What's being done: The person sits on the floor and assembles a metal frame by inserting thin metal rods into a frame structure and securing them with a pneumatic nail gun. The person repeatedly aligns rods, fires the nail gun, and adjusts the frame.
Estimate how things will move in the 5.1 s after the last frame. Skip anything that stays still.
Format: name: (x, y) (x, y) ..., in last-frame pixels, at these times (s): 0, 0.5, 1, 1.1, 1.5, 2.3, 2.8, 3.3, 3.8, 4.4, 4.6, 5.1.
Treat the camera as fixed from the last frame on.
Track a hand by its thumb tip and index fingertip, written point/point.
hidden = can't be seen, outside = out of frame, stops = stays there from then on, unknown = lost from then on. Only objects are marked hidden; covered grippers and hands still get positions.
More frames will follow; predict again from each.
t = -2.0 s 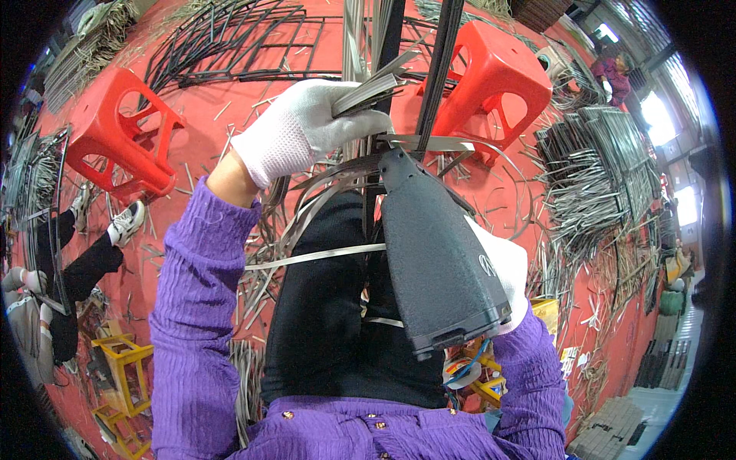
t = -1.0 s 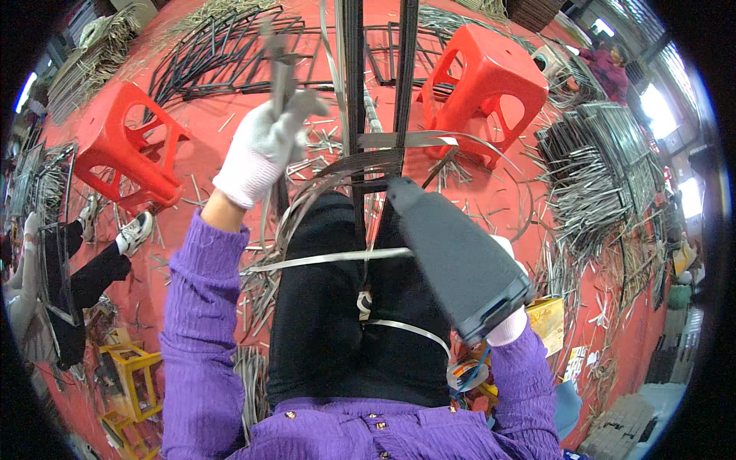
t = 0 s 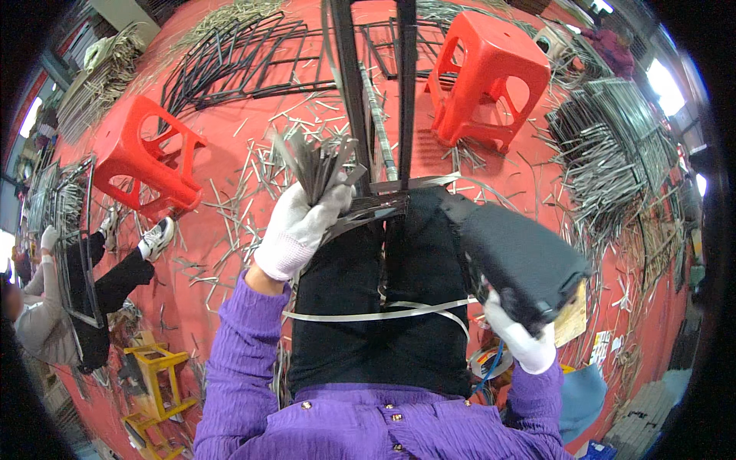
dark gray pneumatic nail gun: (520, 260) (447, 278) (432, 277) (430, 277) (427, 268) (425, 269) (423, 270) (423, 276) (427, 270) (434, 274) (435, 272) (433, 261)
bundle of thin gray strips: (314, 172) (368, 191) (363, 174) (364, 174) (361, 165) (318, 160) (309, 171) (347, 188) (352, 186) (356, 177) (356, 176) (261, 139)
left hand: (345, 187)/(351, 189) (366, 198)/(363, 182) (375, 183)/(365, 179) (378, 182)/(368, 178) (370, 173)/(363, 176) (345, 188)/(373, 195) (359, 195)/(358, 191) (360, 191)/(353, 187) (357, 196)/(359, 181) (363, 184)/(357, 176) (364, 184)/(358, 177) (310, 154)/(325, 131)
right hand: (493, 313)/(495, 289) (452, 300)/(456, 269) (431, 298)/(447, 242) (431, 296)/(447, 242) (433, 288)/(449, 244) (426, 292)/(443, 244) (427, 292)/(441, 244) (427, 294)/(443, 244) (423, 293)/(445, 240) (433, 289)/(445, 243) (432, 285)/(443, 239) (442, 276)/(446, 235)

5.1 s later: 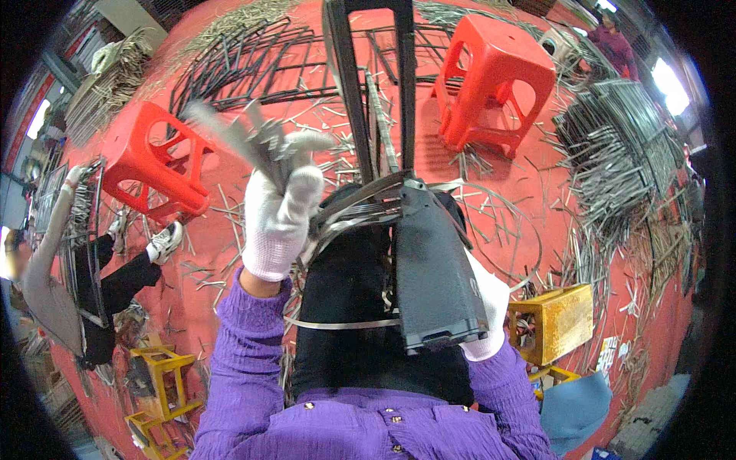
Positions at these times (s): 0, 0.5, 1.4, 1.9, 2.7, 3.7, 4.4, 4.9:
dark gray pneumatic nail gun: (436, 269) (437, 268) (433, 274) (443, 276) (445, 268) stops
bundle of thin gray strips: (262, 149) (313, 138) (315, 161) (346, 169) (345, 193) (292, 136) (362, 159) (364, 155)
left hand: (309, 165)/(326, 140) (320, 158)/(342, 150) (357, 190)/(355, 176) (361, 184)/(347, 183) (340, 193)/(342, 173) (338, 176)/(342, 194) (369, 177)/(362, 165) (363, 176)/(354, 174)

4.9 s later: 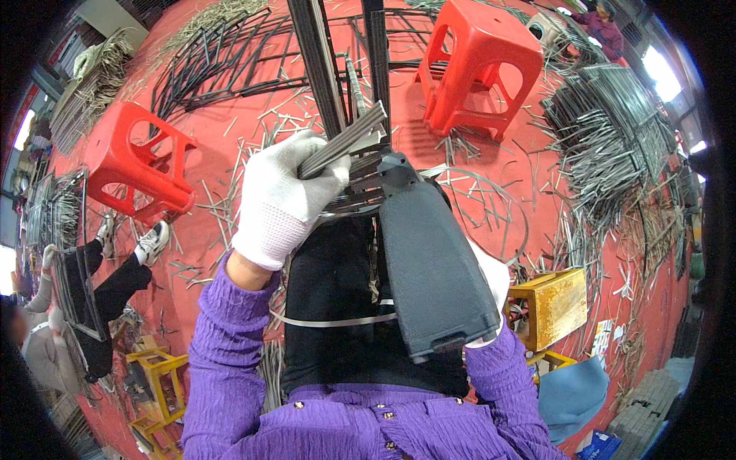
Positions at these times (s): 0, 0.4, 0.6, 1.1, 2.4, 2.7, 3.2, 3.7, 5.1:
dark gray pneumatic nail gun: (435, 262) (426, 266) (430, 267) (440, 249) (437, 255) (435, 258) (443, 257) (442, 246) (442, 254)
bundle of thin gray strips: (340, 144) (348, 144) (351, 145) (272, 124) (279, 134) (311, 145) (348, 142) (231, 143) (347, 148)
left hand: (340, 165)/(331, 164) (338, 165)/(332, 159) (344, 164)/(335, 161) (287, 147)/(307, 144) (305, 156)/(321, 156) (332, 159)/(332, 155) (345, 161)/(340, 151) (281, 124)/(304, 129) (337, 163)/(332, 148)

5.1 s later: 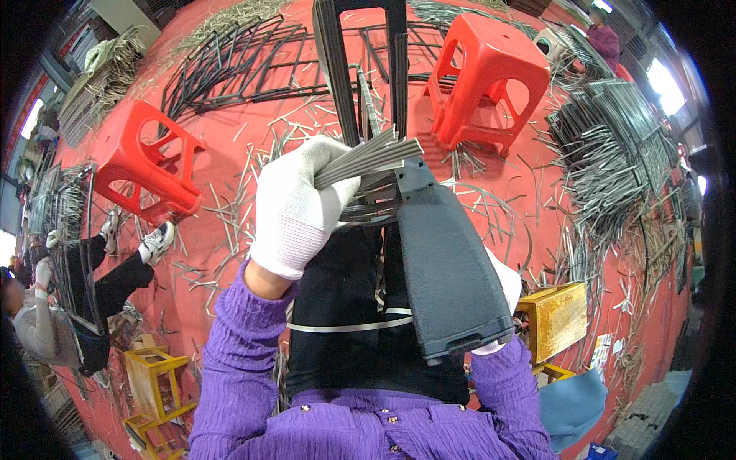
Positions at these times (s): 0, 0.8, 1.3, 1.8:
dark gray pneumatic nail gun: (449, 264) (461, 260) (460, 253) (464, 240)
bundle of thin gray strips: (363, 160) (360, 141) (375, 139) (268, 117)
left hand: (353, 173)/(349, 159) (361, 154)/(352, 144) (363, 159)/(357, 149) (283, 145)/(308, 120)
right hand: (453, 275)/(454, 236) (458, 272)/(454, 238) (455, 275)/(460, 230) (463, 258)/(458, 221)

